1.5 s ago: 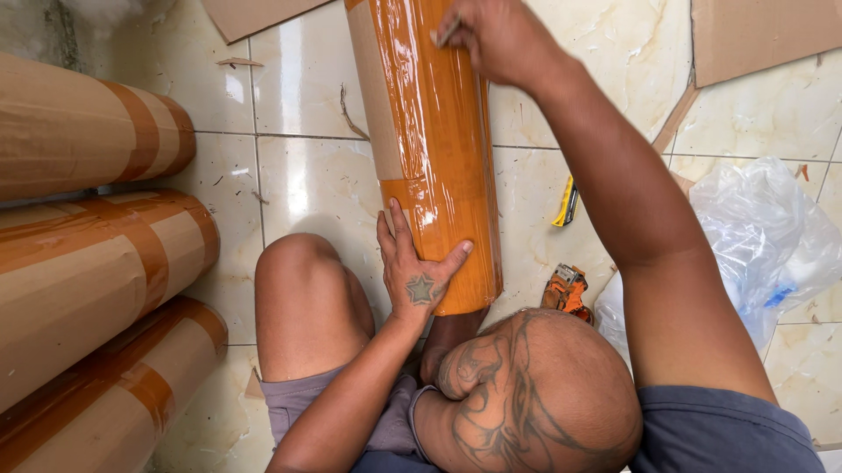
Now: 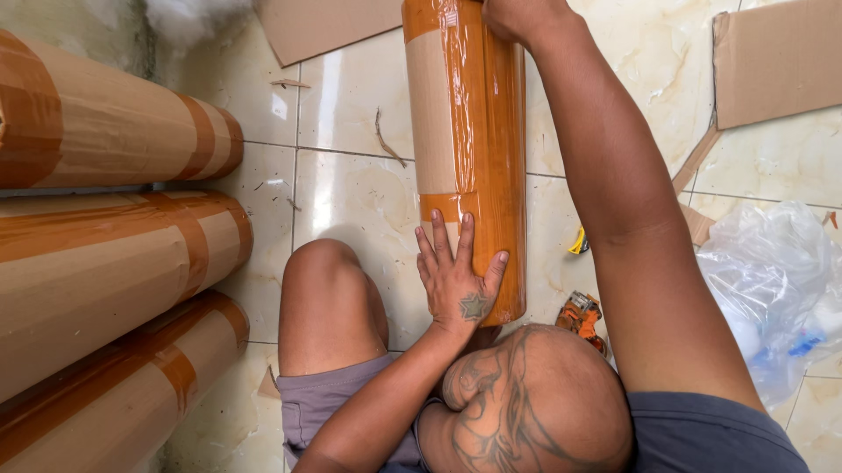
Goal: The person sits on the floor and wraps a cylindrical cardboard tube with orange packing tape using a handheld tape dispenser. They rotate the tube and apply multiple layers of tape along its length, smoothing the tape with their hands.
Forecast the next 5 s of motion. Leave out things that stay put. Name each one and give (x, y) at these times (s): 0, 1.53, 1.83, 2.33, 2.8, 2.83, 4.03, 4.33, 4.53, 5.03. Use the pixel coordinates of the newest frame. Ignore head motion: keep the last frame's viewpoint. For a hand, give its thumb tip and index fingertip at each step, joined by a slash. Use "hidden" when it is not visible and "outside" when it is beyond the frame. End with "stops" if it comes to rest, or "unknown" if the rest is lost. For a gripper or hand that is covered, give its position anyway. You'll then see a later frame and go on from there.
cardboard tube with orange tape: (467, 151) (476, 151) (478, 157) (492, 172) (491, 209) (491, 210) (494, 189) (491, 175) (475, 177) (439, 177)
small triangular cardboard scrap: hidden hidden (483, 124) (507, 325) (529, 302) (540, 300) (555, 244) stops
left hand: (505, 257)/(467, 214) (502, 260)/(472, 214) (472, 252)/(468, 217) (483, 254)/(470, 214) (488, 298)/(446, 211) (487, 303)/(444, 211) (496, 333)/(460, 262) (480, 317)/(443, 252) (442, 266)/(418, 239) (469, 309)/(397, 272)

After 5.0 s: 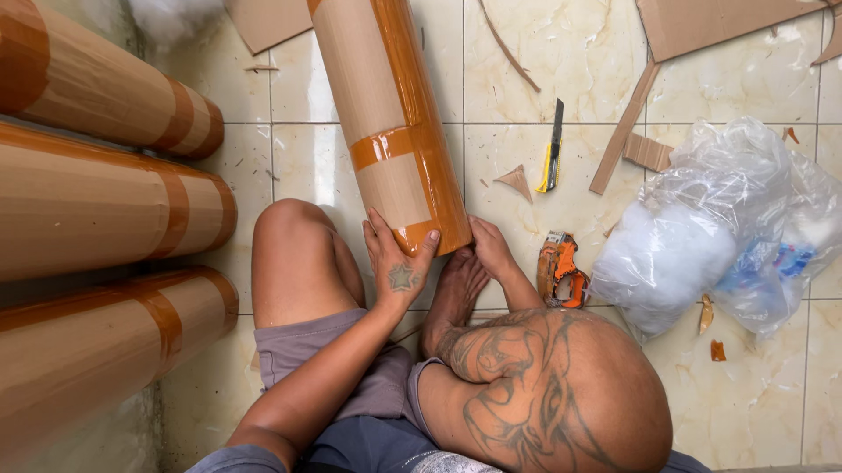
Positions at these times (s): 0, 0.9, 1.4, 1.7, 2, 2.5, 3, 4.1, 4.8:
cardboard tube with orange tape: (387, 105) (390, 116) (402, 122) (409, 115) (402, 96) (402, 96) (402, 96) (396, 107) (389, 105)
orange tape dispenser: (560, 269) (560, 269) (561, 281) (562, 280) (542, 241) (506, 143) (480, 10) (403, 57) (399, 55)
left hand: (437, 237)/(366, 211) (439, 282)/(385, 233) (432, 282)/(390, 227) (432, 241)/(411, 190) (491, 219)/(486, 168) (496, 115)/(499, 75) outside outside outside
right hand: (466, 203)/(444, 203) (471, 232)/(470, 222) (529, 291)/(561, 289) (539, 294)/(563, 293) (544, 263)/(552, 251) (517, 174)/(523, 152) (476, 54)/outside (402, 75)/(427, 29) (400, 71)/(425, 26)

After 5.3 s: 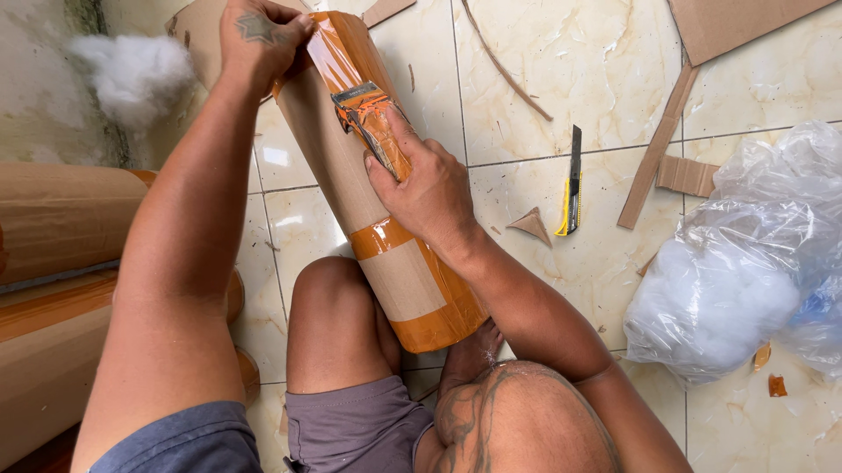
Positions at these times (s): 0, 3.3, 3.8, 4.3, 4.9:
cardboard tube with orange tape: (371, 184) hidden hidden (384, 210) (381, 205)
orange tape dispenser: (372, 126) (543, 356) (551, 365) (545, 357) (545, 350)
right hand: (372, 165)/(392, 106) (555, 396)/(547, 358) (562, 398)/(557, 369) (555, 384)/(549, 361) (554, 378)/(550, 353)

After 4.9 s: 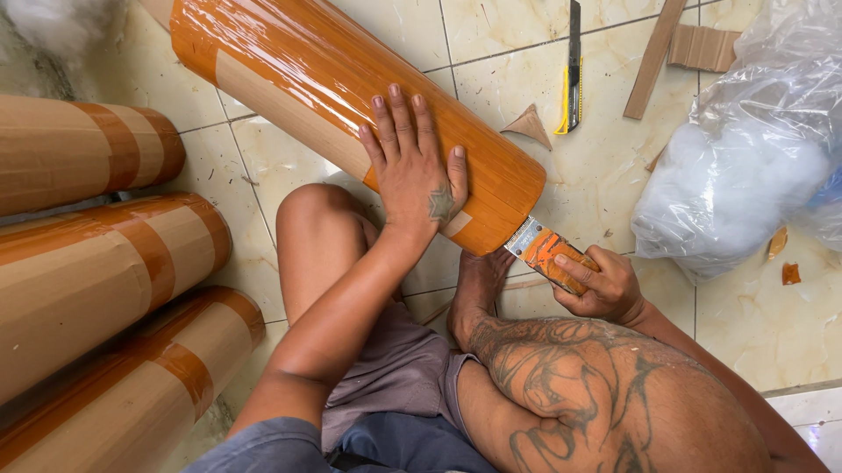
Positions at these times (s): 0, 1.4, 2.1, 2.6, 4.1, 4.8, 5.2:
cardboard tube with orange tape: (355, 112) (355, 105) (356, 107) (355, 105) (308, 112) (308, 112) (329, 98)
orange tape dispenser: (550, 255) (564, 262) (587, 220) (586, 85) (464, 159) (367, 143) (302, 70)
left hand: (458, 149)/(413, 99) (498, 266)/(516, 194) (528, 216)/(535, 177) (432, 187)/(367, 167) (396, 144)/(405, 130) (277, 46)/(275, 57) outside
right hand: (560, 283)/(555, 256) (570, 294)/(564, 261) (593, 253)/(586, 213) (561, 124)/(596, 85) (476, 203)/(478, 183) (392, 193)/(366, 143) (327, 130)/(297, 56)

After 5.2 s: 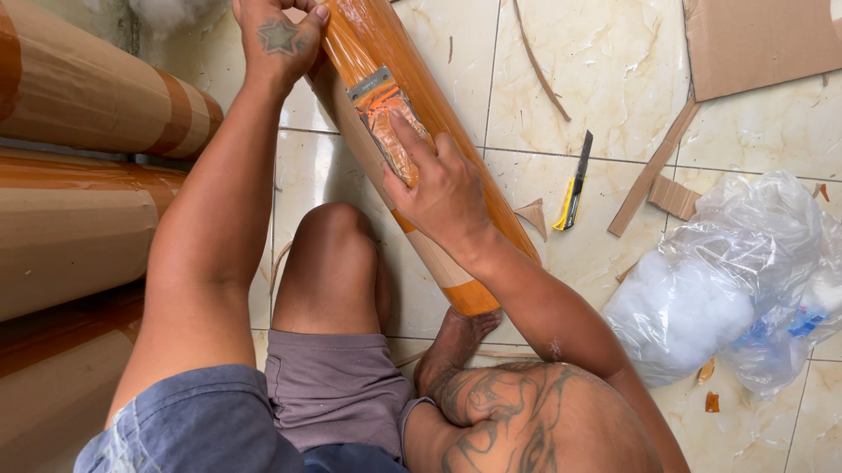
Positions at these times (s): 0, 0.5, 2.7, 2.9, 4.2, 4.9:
cardboard tube with orange tape: (421, 151) (405, 142) hidden (411, 132) (443, 158) (461, 179)
orange tape dispenser: (391, 122) (380, 106) (429, 136) (428, 139) (499, 241) (544, 320)
right hand: (389, 171)/(394, 112) (380, 152)/(384, 94) (426, 173)/(427, 127) (426, 175)/(427, 131) (497, 275)/(498, 233) (542, 361)/(543, 315)

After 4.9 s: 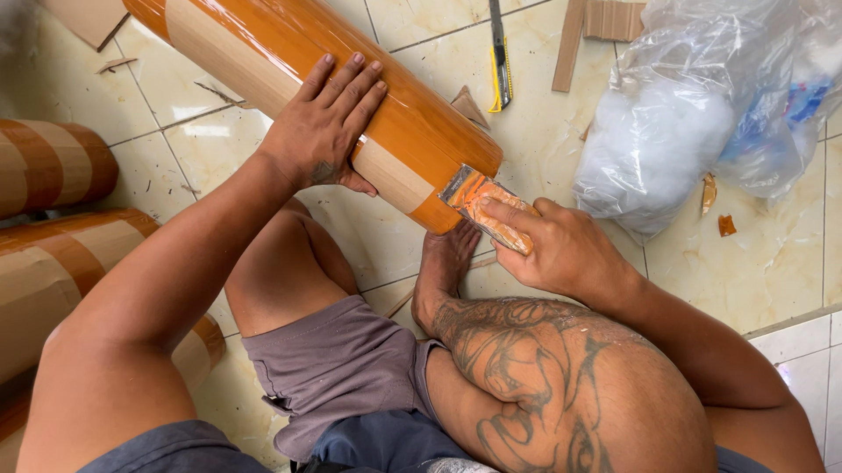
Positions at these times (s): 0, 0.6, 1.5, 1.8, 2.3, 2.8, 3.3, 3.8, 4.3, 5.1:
cardboard tube with orange tape: (318, 85) (322, 78) (324, 77) (321, 69) (310, 68) (313, 71) (310, 72) (281, 64) (281, 64) (307, 78)
orange tape dispenser: (488, 208) (517, 227) (524, 226) (541, 238) (569, 151) (510, 61) (496, 80) (452, 128) (320, 95) (217, 18)
left hand: (375, 204)/(382, 81) (432, 227)/(460, 144) (486, 199)/(476, 141) (486, 198)/(479, 139) (497, 185)/(497, 145) (351, 148)/(322, 152) (382, 147)/(307, 156) (372, 88)/(378, 66) outside/(225, 5) outside
right hand: (502, 251)/(485, 202) (526, 272)/(512, 222) (532, 249)/(511, 215) (534, 252)/(523, 223) (564, 172)/(581, 131) (496, 104)/(519, 61) (492, 122)/(509, 80) (459, 166)/(473, 143) (353, 152)/(330, 96) (246, 84)/outside

